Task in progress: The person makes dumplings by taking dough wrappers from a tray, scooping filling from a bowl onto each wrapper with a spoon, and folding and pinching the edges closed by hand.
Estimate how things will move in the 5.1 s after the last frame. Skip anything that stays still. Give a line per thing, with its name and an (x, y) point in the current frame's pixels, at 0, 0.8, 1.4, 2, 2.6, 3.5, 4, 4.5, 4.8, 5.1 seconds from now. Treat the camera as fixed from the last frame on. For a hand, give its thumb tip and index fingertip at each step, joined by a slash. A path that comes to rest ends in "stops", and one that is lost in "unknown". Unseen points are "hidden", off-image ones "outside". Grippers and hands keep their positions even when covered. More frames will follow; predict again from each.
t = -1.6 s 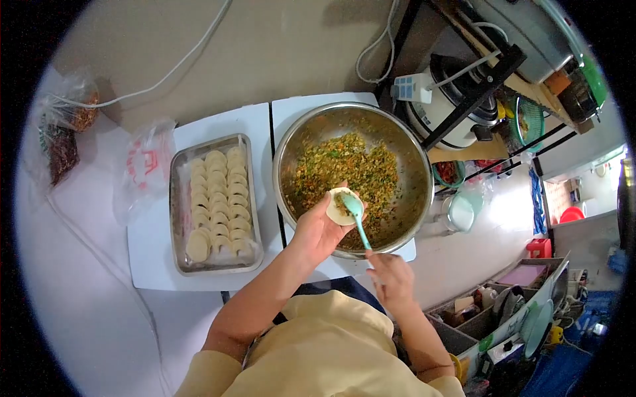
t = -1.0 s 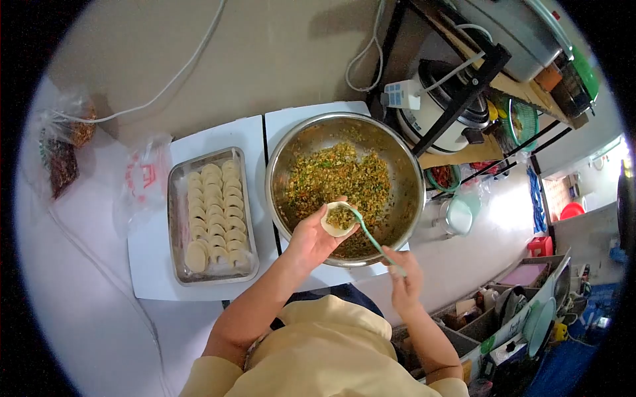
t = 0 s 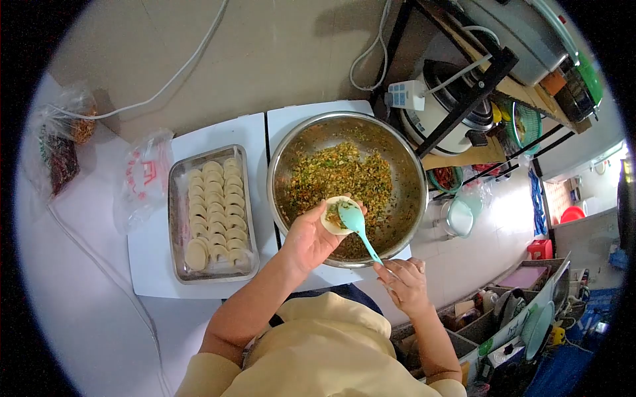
round dumpling wrapper with filling: (338, 215) (338, 222) (361, 253) (370, 257) (360, 252) (365, 247) (374, 251) (368, 246) (364, 241) (368, 244)
left hand: (325, 199)/(349, 196) (318, 202)/(345, 199) (371, 277)/(377, 235) (372, 274)/(381, 240) (365, 262)/(374, 238) (365, 255)/(374, 231) (368, 255)/(378, 238) (363, 246)/(373, 234) (359, 244)/(367, 226) (361, 249)/(371, 227)
right hand: (382, 281)/(376, 266) (375, 268)/(372, 253) (369, 269)/(374, 259) (378, 269)/(383, 254) (368, 259)/(375, 248) (376, 251)/(380, 243) (382, 253)/(387, 242) (388, 240)/(387, 235) (382, 242)/(383, 234) (382, 245)/(385, 235)

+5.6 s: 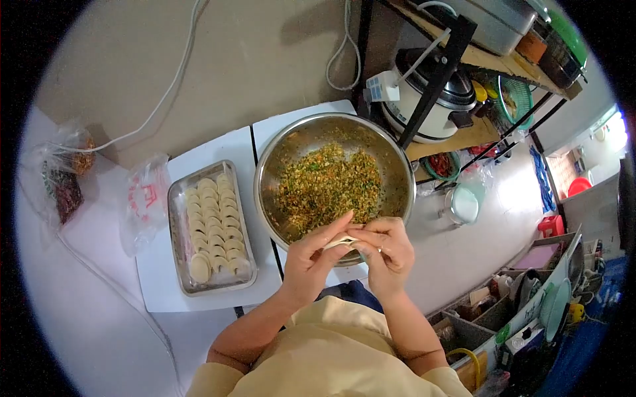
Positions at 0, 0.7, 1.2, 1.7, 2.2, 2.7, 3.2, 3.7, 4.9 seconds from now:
left hand: (345, 248)/(348, 215) (356, 259)/(344, 206) (355, 259)/(347, 205) (349, 250)/(339, 199) (347, 244)/(349, 232) (349, 240)/(354, 231) (348, 240)/(354, 236) (348, 245)/(353, 244) (340, 243)/(347, 235)
right hand: (358, 242)/(357, 233) (356, 244)/(354, 236) (349, 248)/(347, 237) (343, 240)/(341, 233) (343, 233)/(341, 227) (347, 227)/(342, 219) (345, 226)/(344, 222) (347, 231)/(343, 227) (359, 217)/(340, 217)

